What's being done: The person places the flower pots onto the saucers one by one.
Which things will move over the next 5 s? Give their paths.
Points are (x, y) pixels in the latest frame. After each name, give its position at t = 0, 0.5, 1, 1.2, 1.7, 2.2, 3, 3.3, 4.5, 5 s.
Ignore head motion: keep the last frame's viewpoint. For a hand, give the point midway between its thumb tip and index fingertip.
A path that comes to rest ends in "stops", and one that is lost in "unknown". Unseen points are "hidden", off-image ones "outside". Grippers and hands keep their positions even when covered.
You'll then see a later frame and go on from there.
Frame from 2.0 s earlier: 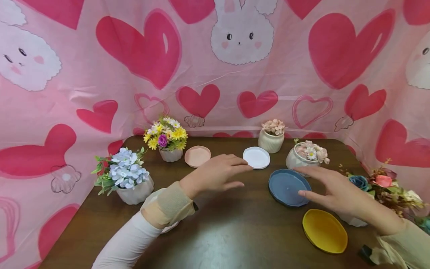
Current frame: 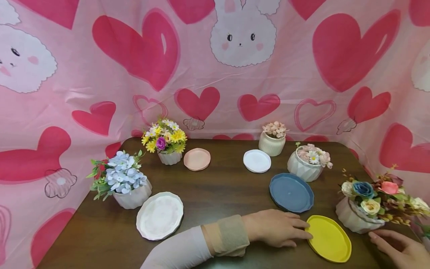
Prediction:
yellow saucer: (329, 238) (328, 239) (325, 238) (319, 239) (307, 239) (293, 239) stops
left hand: (307, 246) (310, 250) (304, 251) (299, 250) (283, 247) (270, 243) (272, 234) stops
right hand: (377, 236) (374, 228) (379, 213) (378, 212) (376, 210) (375, 210) (370, 208) (371, 208) (377, 205) (376, 203)

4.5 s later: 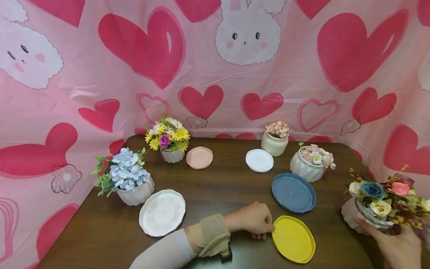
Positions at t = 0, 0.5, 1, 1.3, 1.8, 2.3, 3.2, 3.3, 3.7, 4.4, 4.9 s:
pot of multicolored roses: (373, 207) (371, 206) (367, 205) (366, 205) (362, 205) (358, 205) (354, 206) (354, 206) (353, 207) (350, 209) (347, 210)
right hand: (380, 207) (380, 204) (376, 203) (374, 204) (369, 206) (366, 209) (361, 209) (361, 209) (359, 212) (355, 213) (350, 214)

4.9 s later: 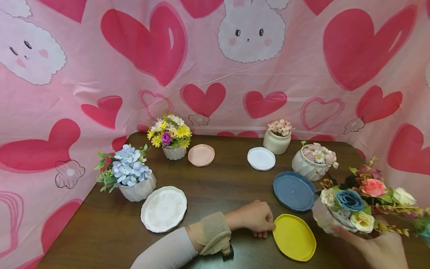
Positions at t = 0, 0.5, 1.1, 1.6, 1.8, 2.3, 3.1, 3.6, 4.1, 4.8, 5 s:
pot of multicolored roses: (349, 210) (345, 212) (338, 213) (333, 215) (331, 215) (326, 217) (320, 220) (316, 221) (314, 222) (309, 223) (309, 223)
right hand: (352, 213) (347, 215) (340, 218) (335, 220) (333, 220) (329, 226) (322, 228) (319, 232) (317, 234) stops

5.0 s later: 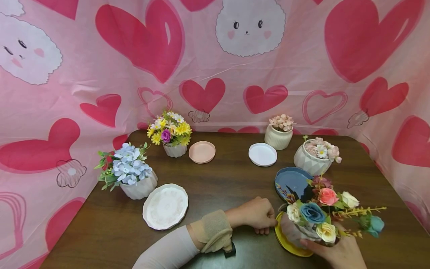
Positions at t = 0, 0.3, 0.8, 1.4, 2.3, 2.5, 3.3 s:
right hand: (316, 232) (313, 231) (313, 232) (312, 229) (310, 229) stops

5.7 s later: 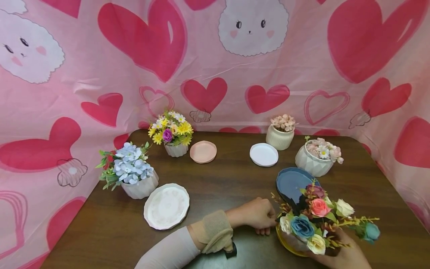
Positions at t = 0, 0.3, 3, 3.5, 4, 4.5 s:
yellow saucer: (297, 235) (297, 235) (342, 235) stops
pot of multicolored roses: (306, 227) (306, 227) (359, 227) stops
left hand: (275, 230) (275, 230) (320, 236) (307, 221) (292, 200) (282, 200)
right hand: (320, 241) (332, 243) unknown

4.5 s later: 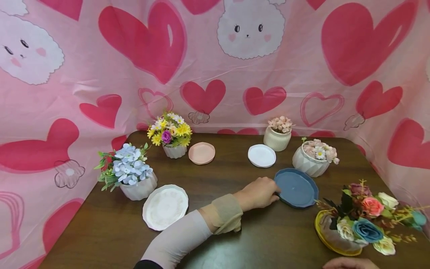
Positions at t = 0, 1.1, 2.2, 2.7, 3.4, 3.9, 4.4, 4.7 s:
blue saucer: (296, 188) (261, 194) (256, 195) (253, 197) (247, 202) stops
left hand: (280, 200) (243, 195) (239, 195) (236, 194) (231, 192) stops
right hand: outside (288, 199) (313, 168) (317, 162) (318, 159) stops

